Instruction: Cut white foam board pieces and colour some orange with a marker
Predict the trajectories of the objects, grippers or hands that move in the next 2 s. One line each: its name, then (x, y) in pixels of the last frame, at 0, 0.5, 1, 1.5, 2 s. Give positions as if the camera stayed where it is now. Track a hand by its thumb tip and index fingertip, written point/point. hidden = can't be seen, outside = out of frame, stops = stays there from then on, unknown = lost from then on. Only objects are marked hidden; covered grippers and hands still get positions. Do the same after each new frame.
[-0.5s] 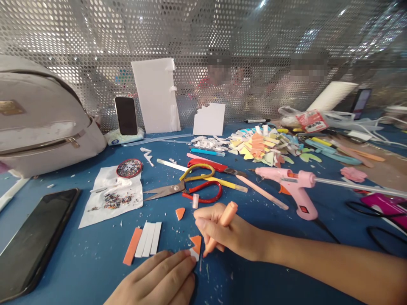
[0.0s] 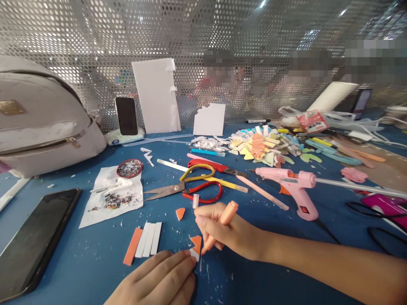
left hand: (182, 287)/(196, 275) (186, 290)/(197, 275) (184, 292)/(194, 273) (183, 293)/(194, 275) outside/(207, 265)

